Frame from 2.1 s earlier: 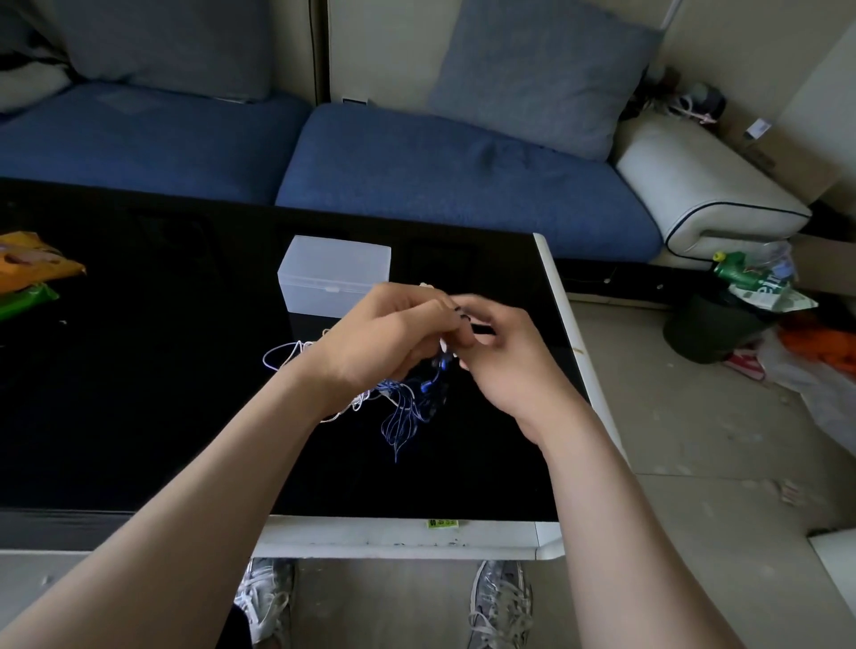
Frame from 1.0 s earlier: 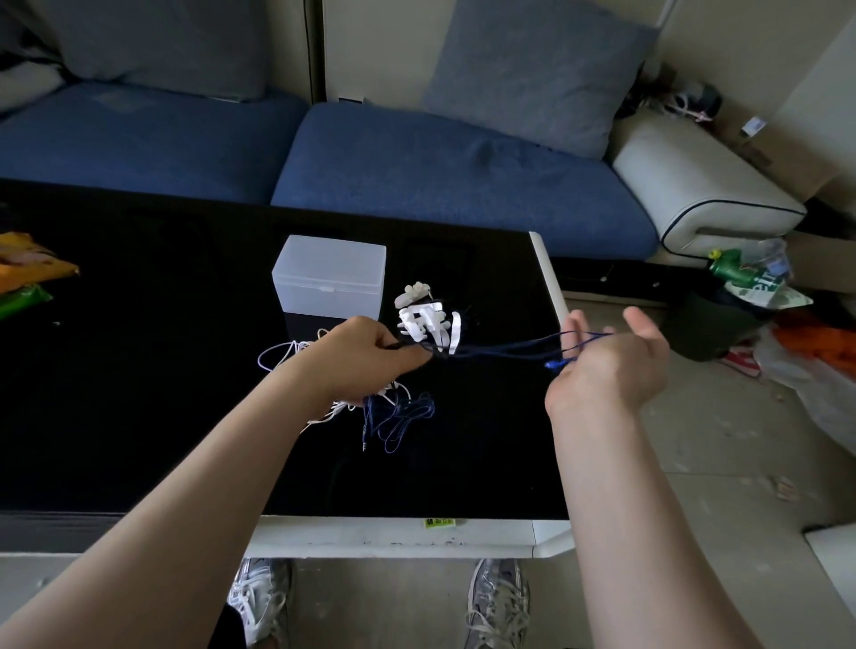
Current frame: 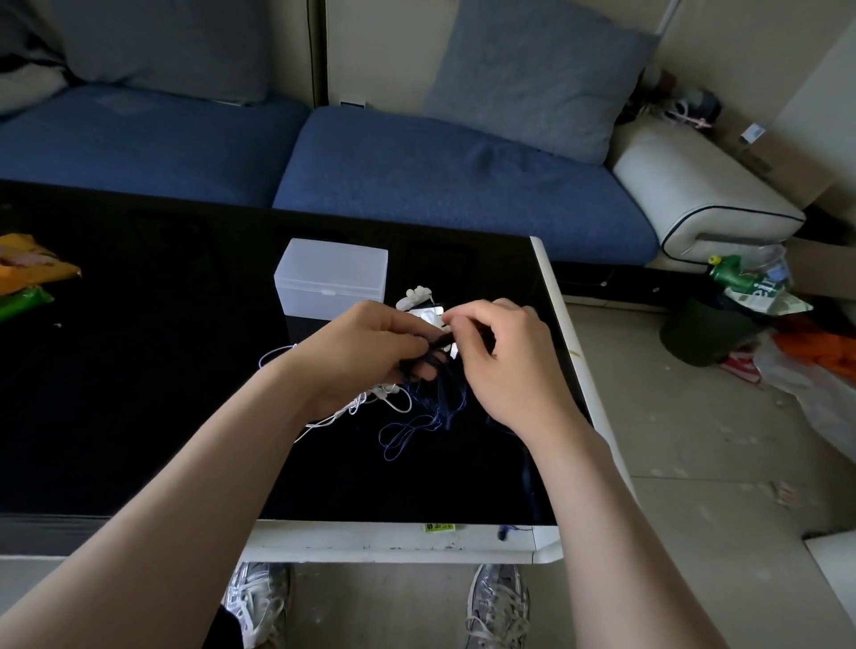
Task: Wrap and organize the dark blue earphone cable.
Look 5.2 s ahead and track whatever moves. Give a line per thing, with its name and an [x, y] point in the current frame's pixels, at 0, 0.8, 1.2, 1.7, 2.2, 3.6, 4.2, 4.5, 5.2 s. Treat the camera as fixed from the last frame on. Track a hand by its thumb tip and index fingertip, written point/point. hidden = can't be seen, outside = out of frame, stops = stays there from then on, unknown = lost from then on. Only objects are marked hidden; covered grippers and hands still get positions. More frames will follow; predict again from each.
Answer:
dark blue earphones: [439, 377] [431, 350] [438, 328] [441, 321] [444, 368] [456, 363] [464, 388] [453, 380] [473, 355]
left hand: [416, 349]/[450, 347] [409, 317]/[414, 308] [394, 342]/[411, 352] [343, 364]/[352, 352] [421, 367]/[387, 371] [441, 319]/[431, 331] [445, 343]/[447, 375] [441, 351]/[428, 379] [432, 343]/[442, 372]
right hand: [458, 321]/[442, 322] [448, 325]/[427, 356] [489, 294]/[476, 282] [519, 310]/[493, 285] [527, 352]/[508, 313] [458, 333]/[445, 349] [491, 363]/[465, 345] [447, 367]/[442, 383] [520, 364]/[502, 351]

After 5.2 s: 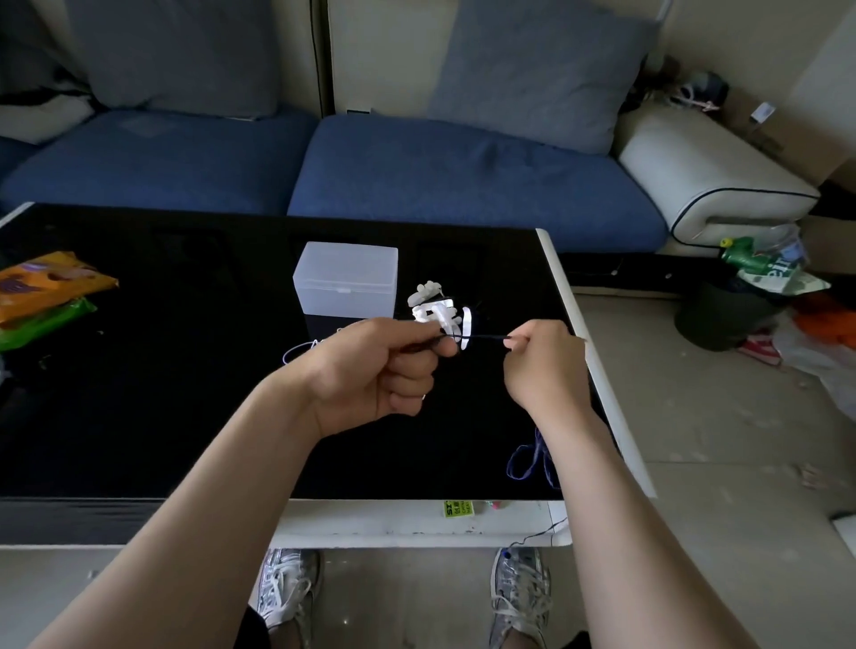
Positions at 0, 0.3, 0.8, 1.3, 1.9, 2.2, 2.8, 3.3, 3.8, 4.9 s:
dark blue earphones: [479, 339] [445, 358] [445, 339] [444, 340] [461, 323] [464, 321] [417, 321] [435, 320] [417, 324] [423, 343]
left hand: [439, 326]/[449, 352] [422, 288]/[440, 300] [429, 333]/[445, 361] [448, 310]/[468, 320] [426, 330]/[447, 349] [454, 314]/[483, 327] [407, 311]/[435, 307] [432, 308]/[464, 315] [400, 325]/[431, 322] [424, 323]/[438, 356]
right hand: [525, 347]/[508, 335] [473, 378]/[463, 394] [459, 320]/[452, 341] [458, 330]/[444, 355] [482, 301]/[479, 327] [505, 303]/[488, 321] [422, 363]/[435, 386] [463, 309]/[465, 334] [427, 352]/[424, 368] [449, 315]/[449, 336]

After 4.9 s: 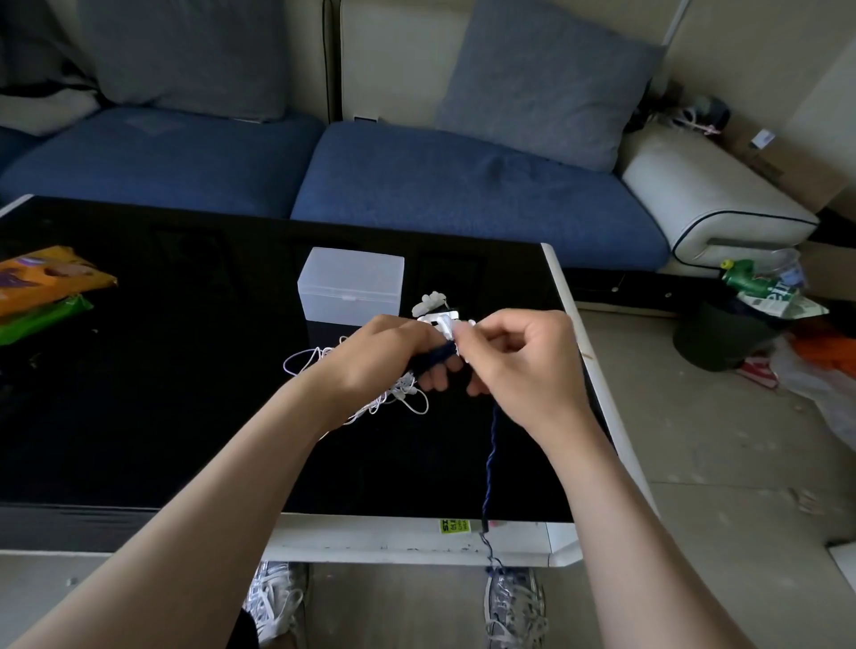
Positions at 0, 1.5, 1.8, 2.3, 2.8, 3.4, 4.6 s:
dark blue earphones: [435, 357] [442, 333] [426, 338] [454, 346] [437, 320] [440, 355] [455, 360]
left hand: [436, 337]/[448, 371] [430, 310]/[461, 308] [400, 340]/[438, 348] [438, 354]/[466, 359] [420, 345]/[466, 314] [421, 346]/[453, 375] [439, 363]/[443, 388]
right hand: [462, 330]/[462, 351] [462, 357]/[447, 393] [442, 363]/[424, 365] [490, 297]/[475, 322] [443, 362]/[432, 393] [480, 309]/[485, 328] [464, 331]/[454, 341]

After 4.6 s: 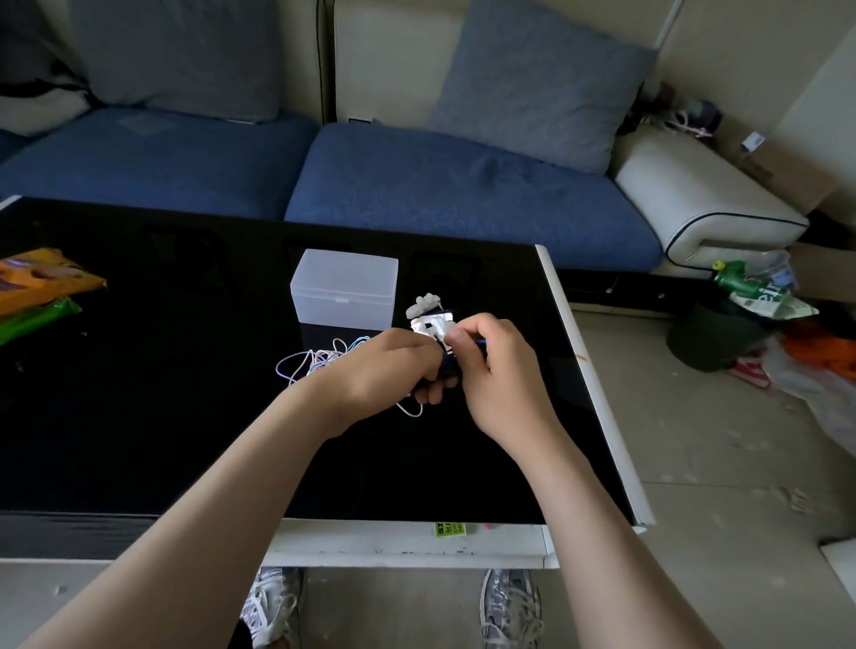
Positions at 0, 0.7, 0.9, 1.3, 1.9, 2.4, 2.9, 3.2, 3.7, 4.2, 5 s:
dark blue earphones: [448, 363] [428, 345] [425, 347] [428, 328] [432, 298] [417, 284] [418, 293] [417, 297] [410, 302] [405, 294] [428, 283]
black cable clip: hidden hidden hidden hidden hidden hidden [477, 341] [474, 344] [493, 339] [473, 297] [468, 279]
left hand: [431, 366]/[435, 391] [430, 346]/[435, 351] [425, 339]/[428, 347] [410, 323]/[421, 340] [426, 288]/[440, 312] [411, 271]/[419, 278] [407, 280]/[414, 286] [409, 285]/[416, 294] [399, 287]/[403, 302] [409, 277]/[415, 300] [433, 264]/[434, 292]
right hand: [456, 334]/[447, 344] [445, 334]/[429, 311] [439, 335]/[419, 313] [437, 330]/[412, 307] [444, 299]/[436, 283] [494, 311]/[483, 292] [478, 361]/[475, 309] [473, 358]/[479, 336] [503, 350]/[505, 319] [437, 289]/[476, 275] [455, 290]/[478, 249]

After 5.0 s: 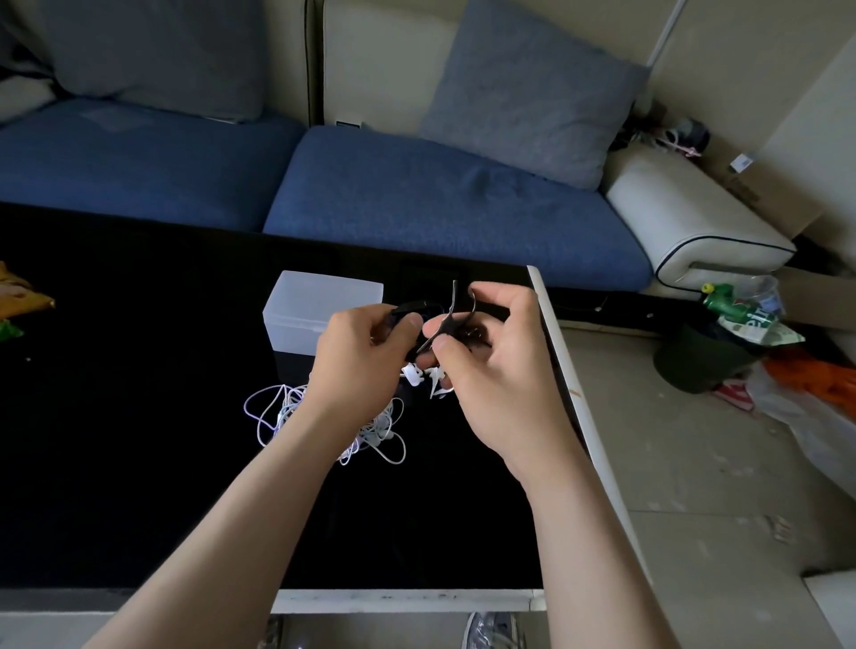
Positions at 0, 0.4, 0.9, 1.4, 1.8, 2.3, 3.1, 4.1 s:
dark blue earphones: [415, 328] [413, 331] [419, 336] [425, 339] [426, 341] [449, 347] [449, 339] [458, 348]
black cable clip: [460, 329] [459, 340] [461, 347] [462, 360] [453, 366] [486, 363] [463, 350] [463, 345]
left hand: [422, 309]/[421, 336] [412, 312]/[416, 340] [412, 318]/[423, 334] [421, 325]/[435, 336] [416, 326]/[431, 349] [444, 336]/[457, 354] [451, 325]/[444, 332] [468, 356]/[468, 320]
right hand: [445, 342]/[473, 296] [449, 354]/[459, 301] [450, 359]/[454, 313] [455, 359]/[441, 325] [429, 377]/[437, 344] [463, 358]/[471, 338] [437, 363]/[468, 326] [431, 361]/[480, 328]

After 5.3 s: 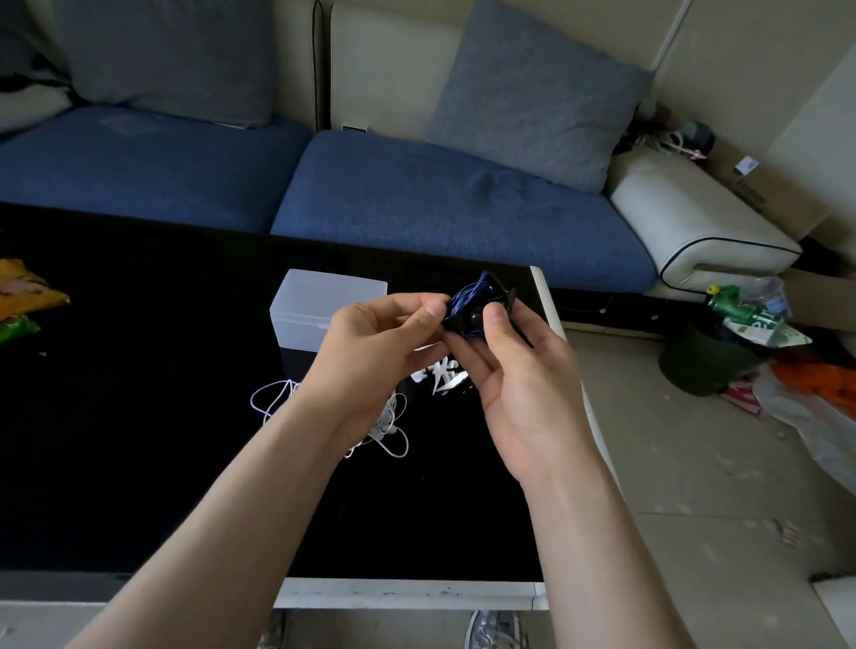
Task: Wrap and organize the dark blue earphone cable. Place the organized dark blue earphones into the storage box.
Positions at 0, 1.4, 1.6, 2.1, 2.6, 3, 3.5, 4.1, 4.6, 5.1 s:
dark blue earphones: [473, 305] [327, 296] [286, 288] [296, 307] [306, 317] [308, 319] [303, 319] [300, 326] [303, 292] [325, 313]
translucent plastic storage box: [328, 310] [328, 310] [328, 310] [327, 303] [335, 309] [328, 317] [337, 313] [346, 330] [335, 309] [335, 309]
left hand: [435, 309]/[447, 310] [330, 273]/[339, 291] [301, 273]/[297, 290] [296, 307]/[299, 313] [297, 298]/[301, 306] [300, 302]/[302, 309] [316, 312]/[303, 318] [305, 323]/[286, 325] [322, 273]/[317, 283] [267, 324]/[277, 303]
right hand: [488, 313]/[478, 301] [405, 321]/[391, 290] [367, 320]/[358, 297] [343, 360]/[330, 332] [330, 320]/[326, 297] [318, 311]/[319, 282] [347, 267]/[342, 244] [350, 314]/[354, 303] [324, 287]/[298, 269] [319, 315]/[325, 324]

